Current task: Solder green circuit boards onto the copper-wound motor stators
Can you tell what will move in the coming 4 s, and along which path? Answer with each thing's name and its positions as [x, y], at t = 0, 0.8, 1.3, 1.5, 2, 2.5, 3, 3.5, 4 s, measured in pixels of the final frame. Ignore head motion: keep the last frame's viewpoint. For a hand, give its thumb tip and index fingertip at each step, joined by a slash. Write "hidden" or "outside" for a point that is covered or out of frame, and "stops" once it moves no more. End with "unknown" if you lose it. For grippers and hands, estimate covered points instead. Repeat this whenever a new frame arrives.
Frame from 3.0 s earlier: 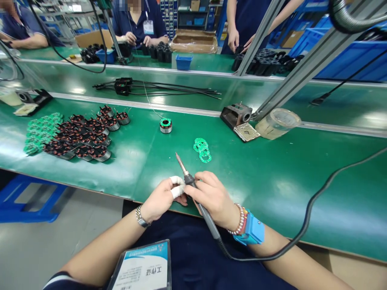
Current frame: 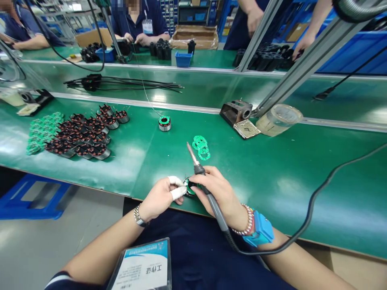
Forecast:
soldering iron: [207, 192] [232, 204] [240, 207] [241, 208] [242, 209] [232, 206] [240, 207] stops
left hand: [190, 188]/[185, 190] [186, 182]/[182, 186] [186, 180]/[182, 186] [186, 180]/[182, 186] [186, 180]/[182, 185] [184, 188]/[185, 191] [185, 180]/[182, 182] stops
right hand: [194, 186]/[189, 182] [212, 194]/[205, 184] [213, 195]/[204, 193] [213, 196]/[204, 193] [215, 197]/[206, 193] [212, 196]/[204, 188] [217, 194]/[211, 189] [214, 193]/[209, 191] [213, 193]/[208, 191]

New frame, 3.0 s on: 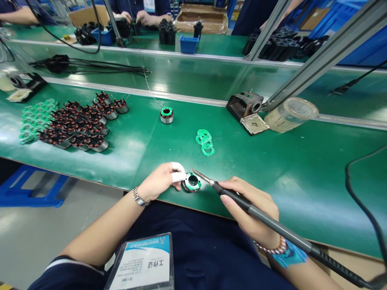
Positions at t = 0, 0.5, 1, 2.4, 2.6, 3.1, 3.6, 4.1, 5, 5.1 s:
soldering iron: [249, 209] [247, 207] [246, 208] [208, 188] [208, 188] [208, 188] [208, 188] [217, 184] stops
stator with green board: [192, 183] [192, 182] [192, 183] [192, 182] [192, 182] [193, 182] [193, 181] [201, 184] stops
left hand: [188, 176]/[184, 178] [188, 176]/[184, 178] [187, 176]/[182, 178] [180, 177]/[182, 176] [177, 178]/[182, 174] [182, 178]/[181, 179] [180, 191]/[188, 178] [185, 184]/[190, 179] [190, 181]/[187, 184] [188, 183]/[190, 183]
right hand: [224, 193]/[217, 188] [220, 192]/[215, 189] [220, 192]/[214, 190] [191, 189]/[193, 174] [192, 189]/[194, 174] [191, 189]/[193, 174] [190, 187]/[193, 173] [199, 191]/[201, 174] stops

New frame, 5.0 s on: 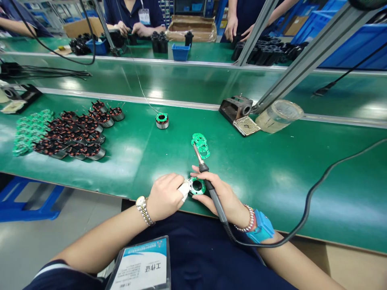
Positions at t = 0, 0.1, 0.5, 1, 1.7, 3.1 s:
soldering iron: [210, 187] [210, 187] [211, 183] [214, 184] [217, 189] [265, 150]
stator with green board: [197, 187] [196, 187] [196, 185] [195, 184] [197, 191] [163, 126]
left hand: [186, 185]/[184, 188] [184, 187]/[186, 187] [183, 193]/[189, 182] [188, 185]/[187, 184] [181, 192]/[192, 188] [166, 135]/[169, 109]
right hand: [195, 193]/[195, 177] [194, 193]/[196, 177] [195, 192]/[199, 173] [198, 190]/[200, 174] [201, 198]/[202, 179] [242, 150]/[252, 136]

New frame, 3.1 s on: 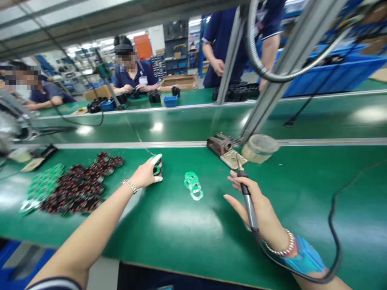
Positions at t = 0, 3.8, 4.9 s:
soldering iron: [246, 192] [227, 198] [198, 218]
stator with green board: [156, 170] [108, 141] [108, 141]
stator with green board: [158, 164] [108, 137] [108, 137]
left hand: [160, 177]/[161, 154] [86, 212]/[84, 197] [160, 216]/[155, 198]
right hand: [226, 193]/[232, 178] [210, 197]/[213, 188] [188, 217]/[185, 210]

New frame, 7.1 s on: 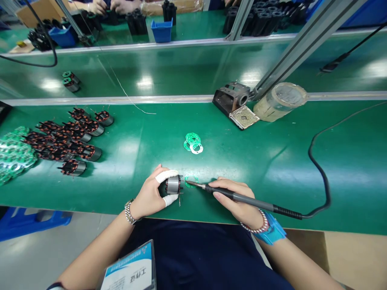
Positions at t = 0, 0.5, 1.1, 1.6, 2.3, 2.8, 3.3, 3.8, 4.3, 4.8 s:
soldering iron: [230, 194] [229, 193] [229, 194] [231, 197] [260, 184] [313, 133] [220, 194] [217, 185] [202, 183] [193, 186]
green ring circuit board: [191, 180] [191, 180] [191, 180] [191, 180] [191, 180] [191, 180] [198, 184] [196, 183] [187, 185] [180, 188]
left hand: [176, 193]/[178, 175] [176, 193]/[178, 174] [176, 192]/[179, 173] [176, 192]/[179, 175] [175, 192]/[178, 175] [173, 191]/[178, 174] [177, 199]/[175, 174] [184, 199]/[177, 175] [182, 197]/[180, 175] [181, 196]/[181, 175]
right hand: [214, 190]/[209, 188] [213, 188]/[208, 187] [213, 190]/[208, 188] [215, 192]/[209, 190] [239, 174]/[235, 169] [292, 116]/[291, 111] [205, 188]/[201, 185] [195, 195]/[202, 176] [181, 194]/[185, 175] [172, 200]/[177, 180]

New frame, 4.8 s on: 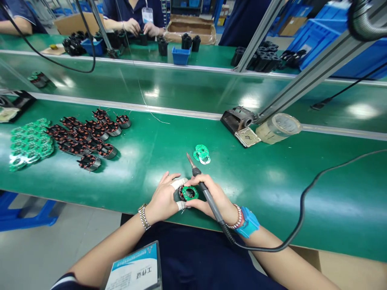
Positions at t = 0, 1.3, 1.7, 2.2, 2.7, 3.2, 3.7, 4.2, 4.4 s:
soldering iron: [205, 191] [199, 194] [219, 197] [211, 200] [204, 193] [202, 192] [226, 212] [233, 220] [232, 220]
left hand: [189, 201]/[190, 181] [184, 199]/[188, 180] [190, 207]/[186, 176] [180, 206]/[180, 178] [183, 187]/[178, 181] [185, 187]/[184, 187] stops
right hand: [185, 202]/[191, 185] [184, 198]/[188, 189] [202, 196]/[207, 192] [196, 205]/[199, 193] [197, 197]/[194, 188] [195, 190]/[188, 190] [210, 204]/[204, 198] [211, 206]/[201, 204] [210, 205]/[201, 204]

